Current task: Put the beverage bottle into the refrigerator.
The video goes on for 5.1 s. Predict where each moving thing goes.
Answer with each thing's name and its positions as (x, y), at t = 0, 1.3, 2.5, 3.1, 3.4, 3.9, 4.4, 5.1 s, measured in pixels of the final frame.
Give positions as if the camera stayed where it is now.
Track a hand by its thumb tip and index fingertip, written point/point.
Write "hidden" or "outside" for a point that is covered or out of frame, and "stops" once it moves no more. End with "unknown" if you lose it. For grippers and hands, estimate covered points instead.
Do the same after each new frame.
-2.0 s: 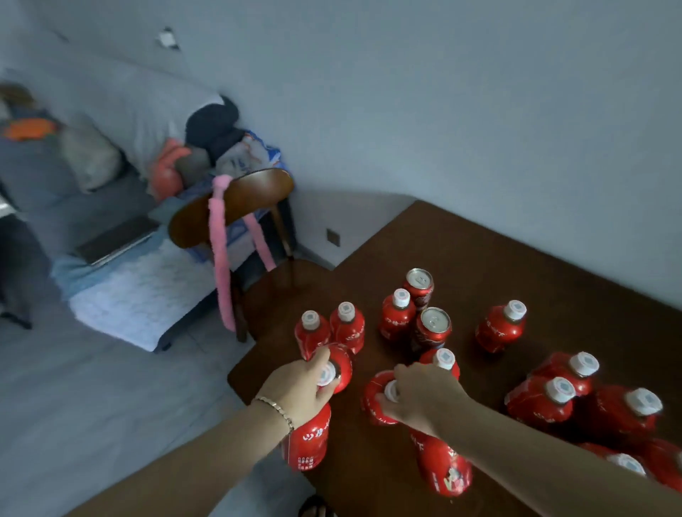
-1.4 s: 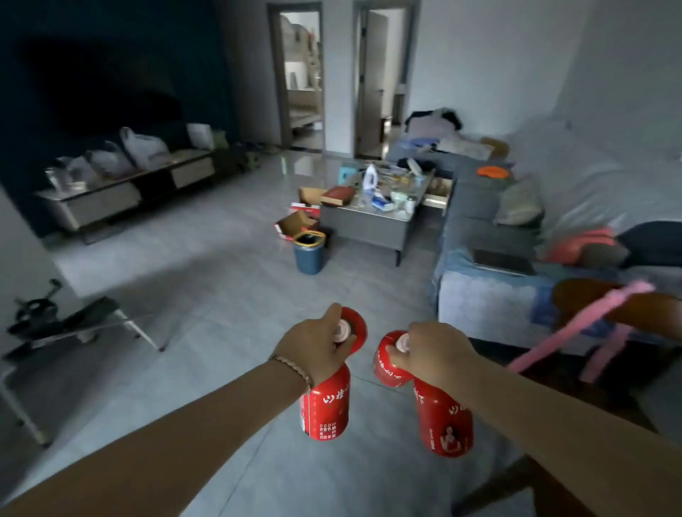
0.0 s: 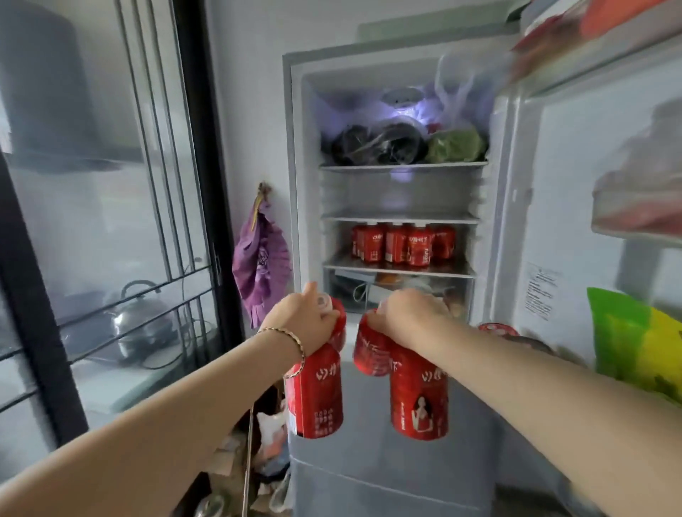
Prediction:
red juice bottle with white cap: (334, 323) (360, 240) (366, 240) (368, 240) (368, 240) (368, 240) (361, 233) (363, 239)
red juice bottle with white cap: (314, 392) (357, 272) (362, 283) (361, 284) (361, 283) (362, 282) (347, 261) (380, 250)
red juice bottle with white cap: (372, 346) (389, 247) (384, 240) stops
red juice bottle with white cap: (419, 392) (396, 275) (418, 270) (424, 252) (430, 251) (408, 237) (391, 222) (391, 222)
left hand: (333, 307)/(316, 300) (363, 228)/(353, 231) (368, 238)/(363, 225) (369, 239)/(363, 225) (368, 239)/(363, 225) (368, 238)/(362, 225) (353, 217)/(348, 231) (358, 233)/(359, 222)
right hand: (368, 307)/(385, 316) (384, 228)/(406, 240) (408, 228)/(426, 222) (412, 242)/(438, 233) (420, 240)/(450, 228) (395, 254)/(410, 237) (351, 243)/(380, 231) (364, 246)/(386, 222)

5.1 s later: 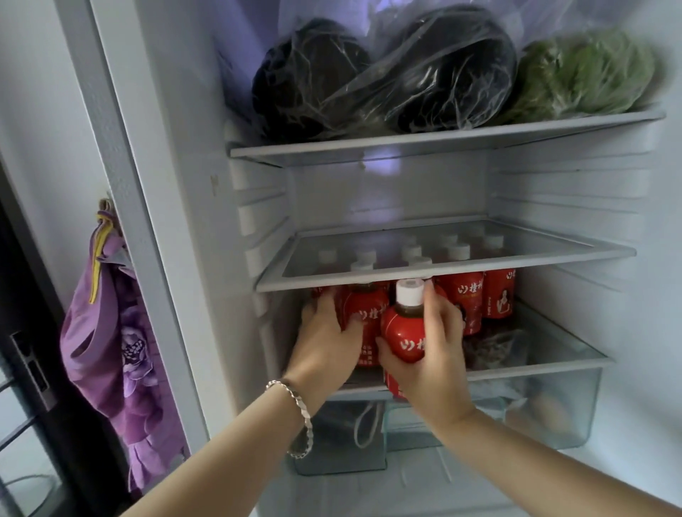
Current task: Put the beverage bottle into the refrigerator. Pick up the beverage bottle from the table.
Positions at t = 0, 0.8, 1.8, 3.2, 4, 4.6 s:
red juice bottle with white cap: (408, 339) (481, 293) stops
red juice bottle with white cap: (423, 286) (411, 299) hidden hidden hidden hidden
left hand: (352, 307)/(343, 276) (380, 291)/(355, 281) unknown
right hand: (373, 339)/(423, 277) (406, 320)/(432, 315) unknown

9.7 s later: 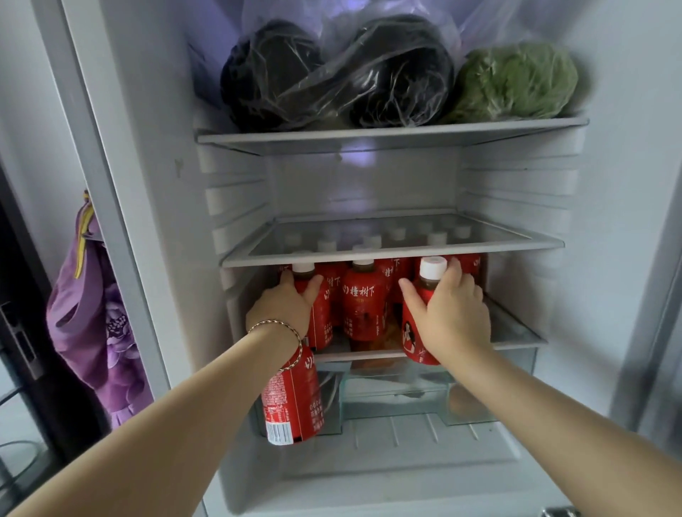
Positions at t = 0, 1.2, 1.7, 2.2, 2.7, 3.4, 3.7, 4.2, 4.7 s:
red juice bottle with white cap: (311, 309) (316, 328) (304, 303) stops
red juice bottle with white cap: (291, 397) (399, 345) (446, 292) (463, 278) stops
red juice bottle with white cap: (426, 314) (408, 270) hidden hidden hidden hidden hidden hidden hidden
left hand: (317, 270)/(291, 269) (340, 268)/(344, 280) (335, 242)/(353, 260) (368, 295)/(376, 315) outside unknown
right hand: (403, 280)/(455, 257) (360, 345)/(393, 307) (421, 283)/(461, 261) (474, 329)/(481, 314) outside unknown

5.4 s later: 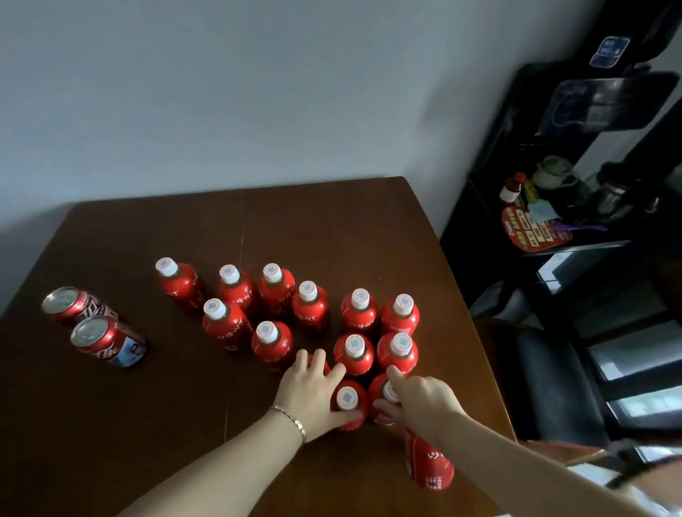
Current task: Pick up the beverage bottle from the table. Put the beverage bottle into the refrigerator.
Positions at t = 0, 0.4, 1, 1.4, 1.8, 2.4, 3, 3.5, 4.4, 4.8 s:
red juice bottle with white cap: (348, 404) (353, 418) (351, 410) (320, 423) (171, 464) hidden hidden hidden hidden hidden
red juice bottle with white cap: (311, 369) (312, 361) (311, 358) outside outside hidden hidden hidden hidden hidden
red juice bottle with white cap: (386, 398) (386, 398) (387, 398) (361, 398) (222, 416) hidden hidden hidden hidden hidden
red juice bottle with white cap: (428, 458) (430, 456) (430, 462) (423, 453) (312, 420) hidden hidden hidden hidden hidden
left hand: (359, 414)/(339, 366) (349, 442)/(349, 404) (347, 425)/(345, 393) (320, 407)/(302, 386) (160, 454)/(100, 436) unknown
right hand: (372, 393)/(386, 355) (372, 391)/(389, 356) (371, 385)/(397, 355) (344, 391)/(356, 358) (200, 418)/(197, 381) unknown

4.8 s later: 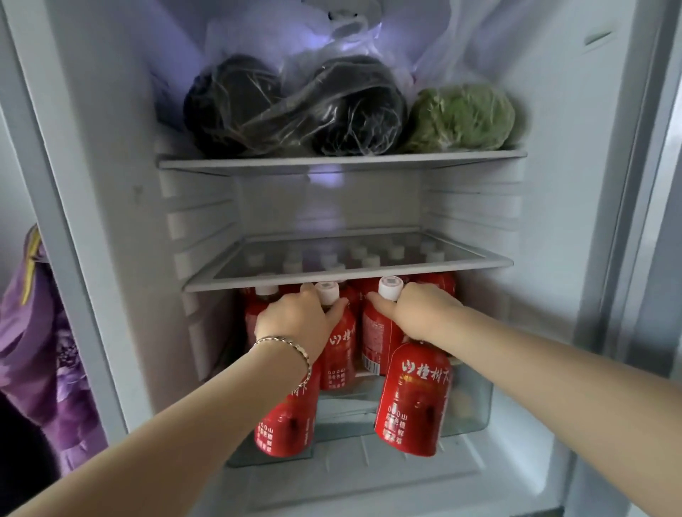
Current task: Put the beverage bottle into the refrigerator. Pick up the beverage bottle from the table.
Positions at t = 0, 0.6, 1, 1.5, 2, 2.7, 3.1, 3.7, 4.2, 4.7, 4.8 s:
red juice bottle with white cap: (336, 339) (336, 332) (337, 337) (339, 334) (341, 335) (344, 332) (285, 329) (299, 351) (299, 351) hidden hidden
red juice bottle with white cap: (288, 413) (293, 417) (293, 421) (294, 420) (300, 420) (461, 343) (437, 309) (433, 313) (433, 313) hidden hidden
red juice bottle with white cap: (413, 398) (410, 385) (452, 326) (426, 313) (410, 307) (406, 304) (406, 304) (406, 304) (406, 304) hidden hidden
left hand: (344, 291)/(308, 295) (335, 289)/(311, 296) (335, 291)/(310, 298) (336, 290)/(311, 303) (335, 293)/(305, 306) (374, 324)/(330, 295) (309, 337)/(255, 301) (365, 381)/(370, 366) outside unknown
right hand: (365, 293)/(397, 317) (356, 291)/(392, 297) (407, 225)/(446, 219) (397, 321)/(445, 289) (401, 341)/(429, 292) (417, 347)/(468, 320) (407, 315)/(456, 300) (428, 369)/(448, 343) outside unknown

